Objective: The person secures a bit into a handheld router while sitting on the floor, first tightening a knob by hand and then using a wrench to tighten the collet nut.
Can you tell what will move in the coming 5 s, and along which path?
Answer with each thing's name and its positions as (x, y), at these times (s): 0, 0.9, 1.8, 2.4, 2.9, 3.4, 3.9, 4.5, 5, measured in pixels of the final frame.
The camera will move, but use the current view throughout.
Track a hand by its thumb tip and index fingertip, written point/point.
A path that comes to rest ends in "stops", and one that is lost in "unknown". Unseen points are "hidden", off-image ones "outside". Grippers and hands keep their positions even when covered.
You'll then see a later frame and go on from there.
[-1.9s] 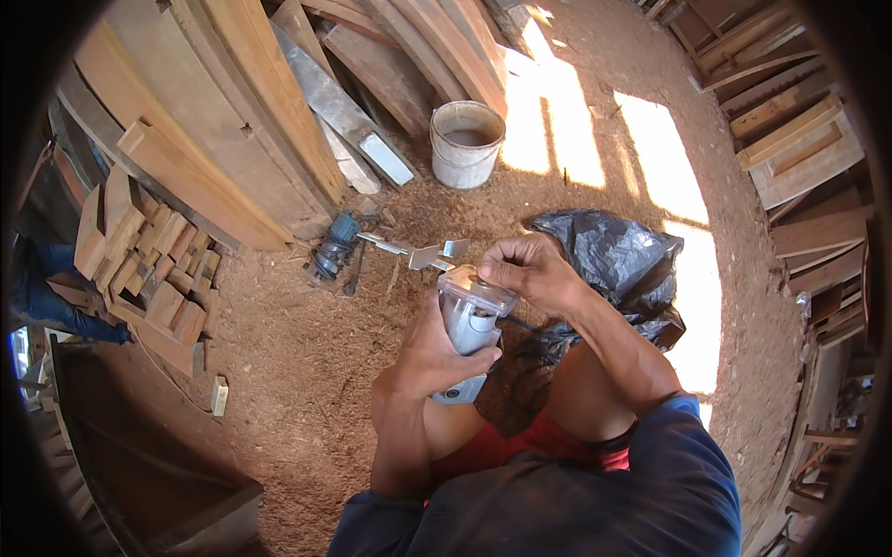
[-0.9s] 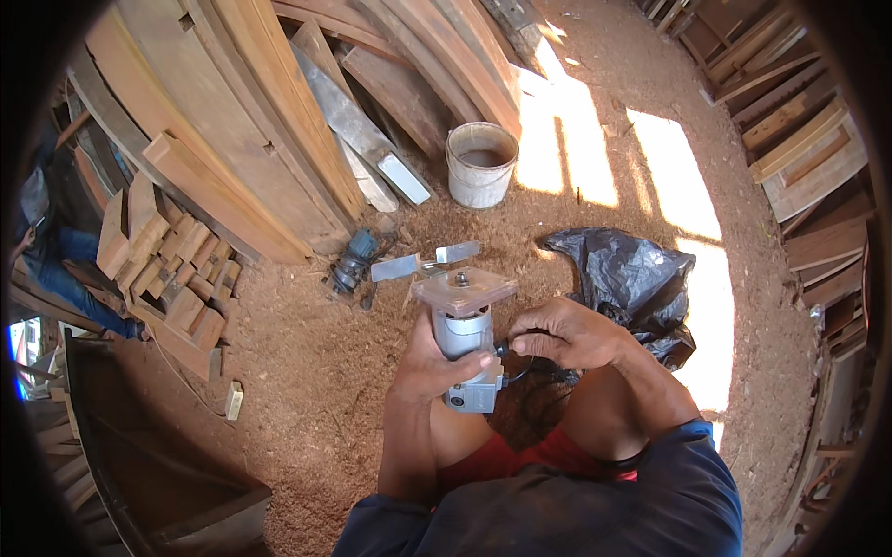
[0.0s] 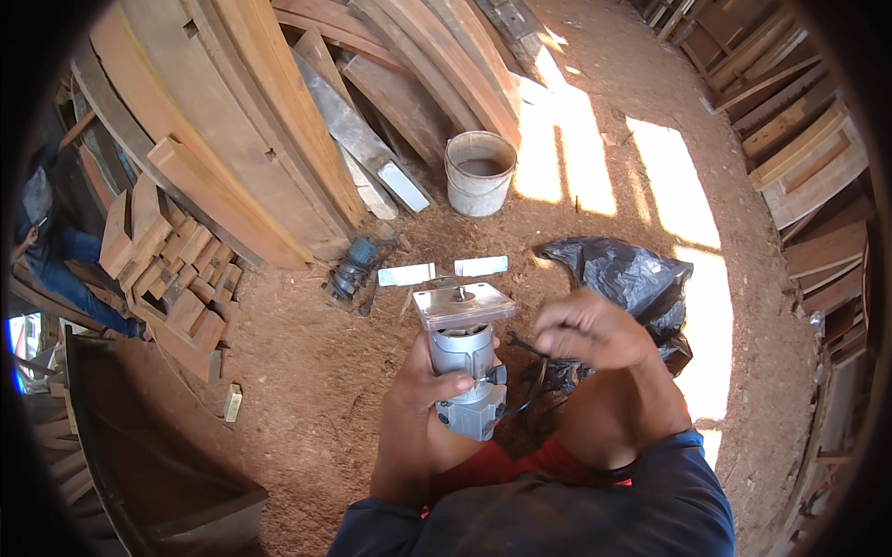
silver trim router with clear base and edge guide: (464, 351) (499, 373) (470, 357) (482, 352) (448, 341) (431, 347) (432, 351) (424, 342) (436, 336)
left hand: (466, 381)/(478, 318) (499, 407)/(522, 344) (467, 389)/(489, 323) (491, 386)/(496, 317) (453, 377)/(468, 317) (423, 369)/(442, 324) (433, 370)/(450, 329) (402, 353)/(443, 325) (428, 351)/(447, 323)
right hand: (539, 343)/(532, 334) (519, 317)/(502, 314) (513, 375)/(520, 389) (519, 360)/(523, 391) (503, 373)/(497, 351) (481, 373)/(472, 347) (481, 377)/(468, 350) (461, 371)/(452, 345) (476, 365)/(464, 341)

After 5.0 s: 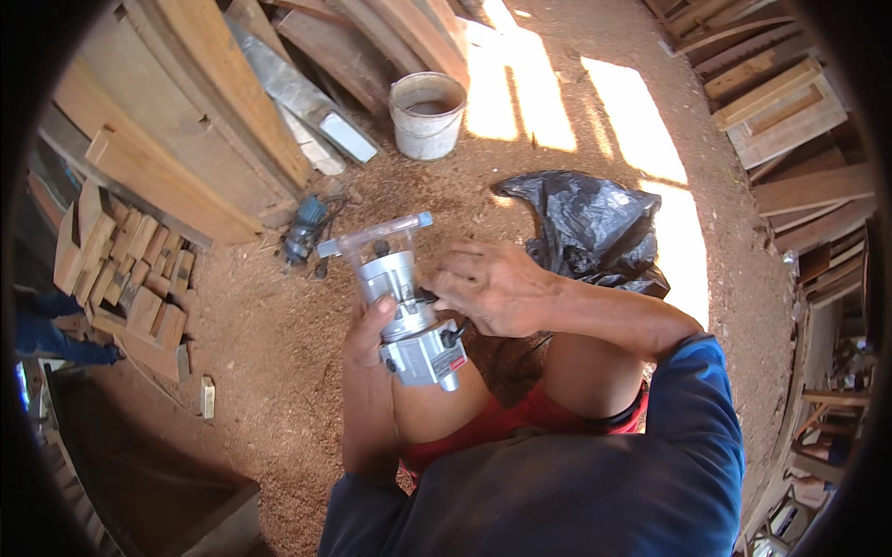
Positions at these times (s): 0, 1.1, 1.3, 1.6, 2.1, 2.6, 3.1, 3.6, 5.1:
silver trim router with clear base and edge guide: (394, 285) (428, 297) (423, 301) (422, 299) (429, 303) (390, 296) (396, 300) (429, 291) (508, 272)
left hand: (387, 302)/(405, 270) (449, 353)/(427, 247) (449, 354)/(426, 261) (447, 354)/(423, 263) (451, 355)/(431, 259) (404, 326)/(403, 257) (409, 336)/(408, 258) (452, 325)/(434, 240) (527, 301)/(510, 230)
right hand: (443, 312)/(426, 286) (469, 303)/(475, 337) (465, 310)/(479, 342) (463, 309)/(474, 340) (466, 306)/(482, 331) (451, 323)/(438, 292) (458, 327)/(439, 303) (498, 274)/(494, 259) (532, 222)/(519, 213)

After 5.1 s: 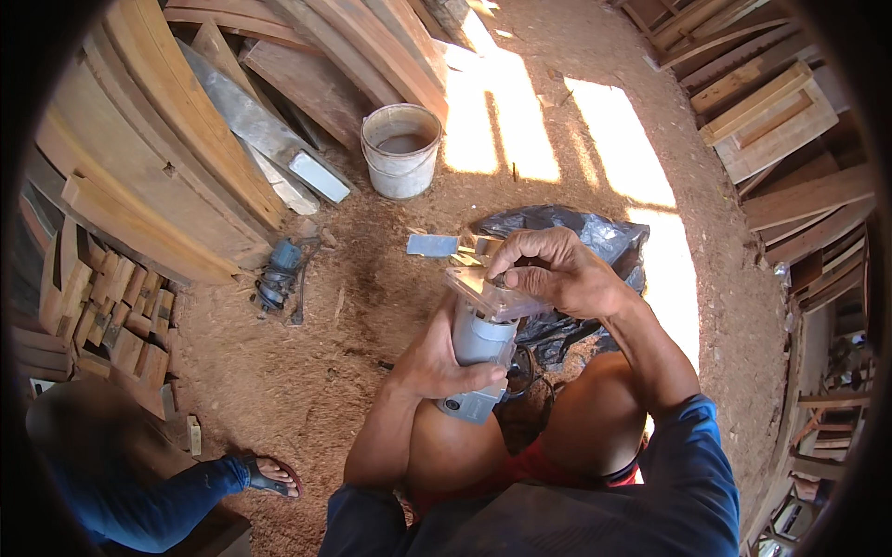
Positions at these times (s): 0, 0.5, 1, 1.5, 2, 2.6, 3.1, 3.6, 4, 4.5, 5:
silver trim router with clear base and edge guide: (482, 338) (490, 341) (491, 345) (487, 346) (482, 353) (406, 367) (367, 408) (424, 404) (436, 397) (377, 372) (371, 367)
left hand: (501, 373)/(485, 288) (512, 376)/(483, 287) (512, 379)/(485, 292) (510, 382)/(482, 296) (505, 392)/(474, 295) (440, 399)/(389, 310) (399, 454)/(346, 345) (443, 460)/(425, 355) (449, 451)/(439, 357) (394, 406)/(374, 321) (381, 393)/(374, 320)
right hand: (507, 287)/(492, 279) (519, 289)/(503, 285) (507, 291)/(509, 288) (514, 297)/(504, 285) (512, 292)/(500, 285) (469, 393)/(464, 371) (412, 395)/(436, 417) (454, 402)/(452, 414) (461, 404)/(481, 423) (440, 410)/(435, 384) (422, 392)/(414, 379)

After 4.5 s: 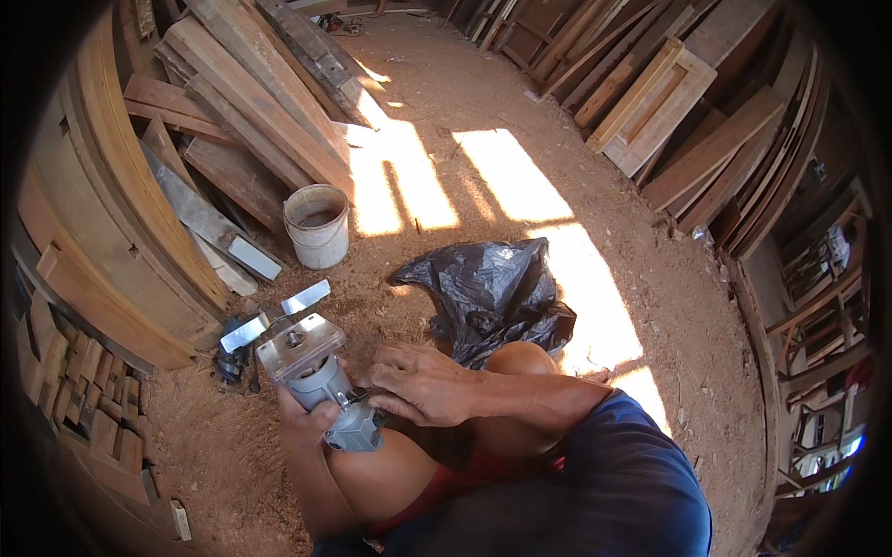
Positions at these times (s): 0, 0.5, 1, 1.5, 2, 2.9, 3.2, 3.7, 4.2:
right hand: (376, 407)/(366, 384) (360, 398)/(349, 383) (361, 394)/(356, 384) stops

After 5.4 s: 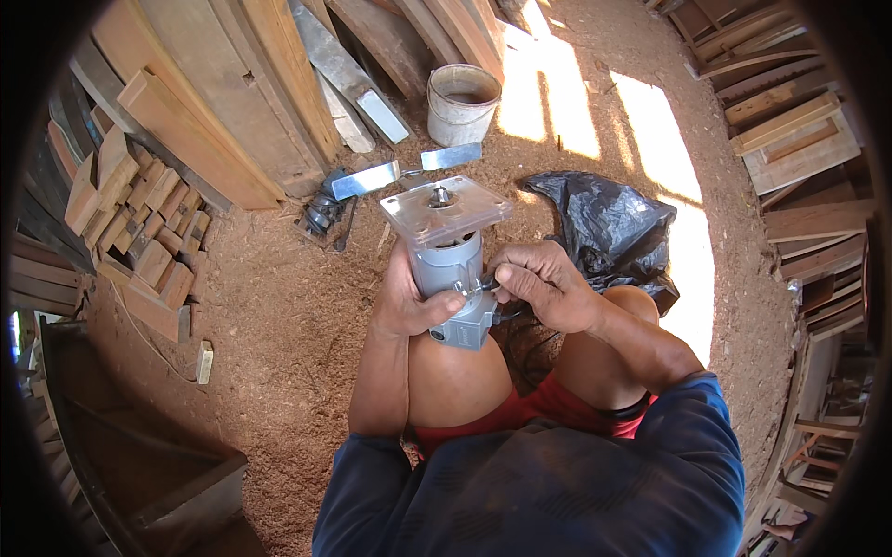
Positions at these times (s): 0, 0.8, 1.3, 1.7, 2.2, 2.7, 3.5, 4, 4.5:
silver trim router with clear base and edge guide: (449, 262) (445, 266) (448, 264) (450, 267) (452, 265) (427, 249) (445, 267) stops
left hand: (463, 301)/(447, 218) (430, 296)/(441, 214) (462, 304)/(446, 217) (465, 308)/(451, 222) (467, 306)/(453, 221) (430, 268)/(438, 217) (459, 306)/(450, 223) stops
right hand: (497, 270)/(501, 296) (496, 272)/(503, 295) (497, 271)/(505, 299) (499, 274)/(505, 301) (499, 271)/(506, 300) (494, 274)/(486, 253) (491, 268)/(499, 301) stops

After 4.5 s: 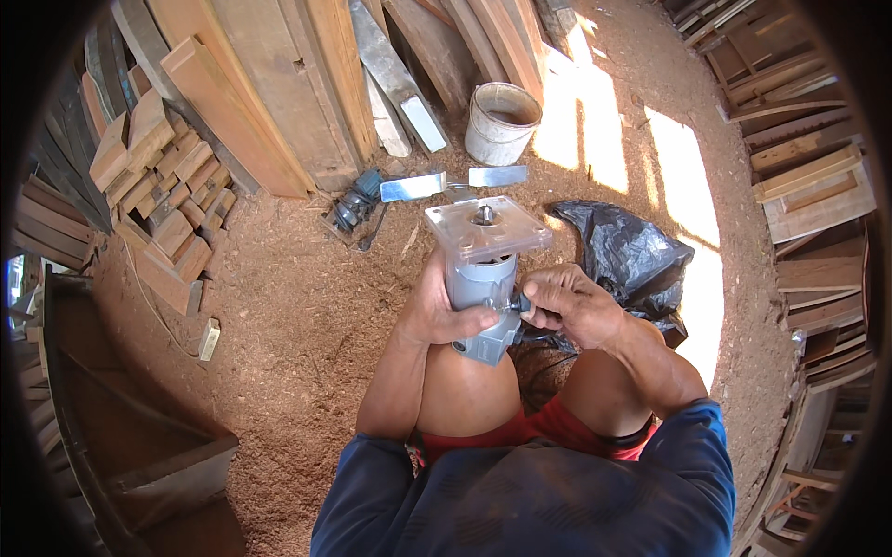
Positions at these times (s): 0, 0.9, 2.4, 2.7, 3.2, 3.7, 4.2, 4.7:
left hand: (493, 317)/(491, 236) (503, 327)/(496, 233) (475, 289)/(489, 237) (445, 281)/(481, 231) (423, 269)/(478, 223) (423, 262)/(479, 222) (469, 292)/(483, 232) (476, 294)/(485, 231)
right hand: (526, 288)/(527, 317) (532, 292)/(533, 319) (516, 295)/(514, 277) (515, 296)/(509, 277) (521, 293)/(513, 278) (521, 294)/(517, 280) (518, 293)/(511, 278) (519, 298)/(515, 285)

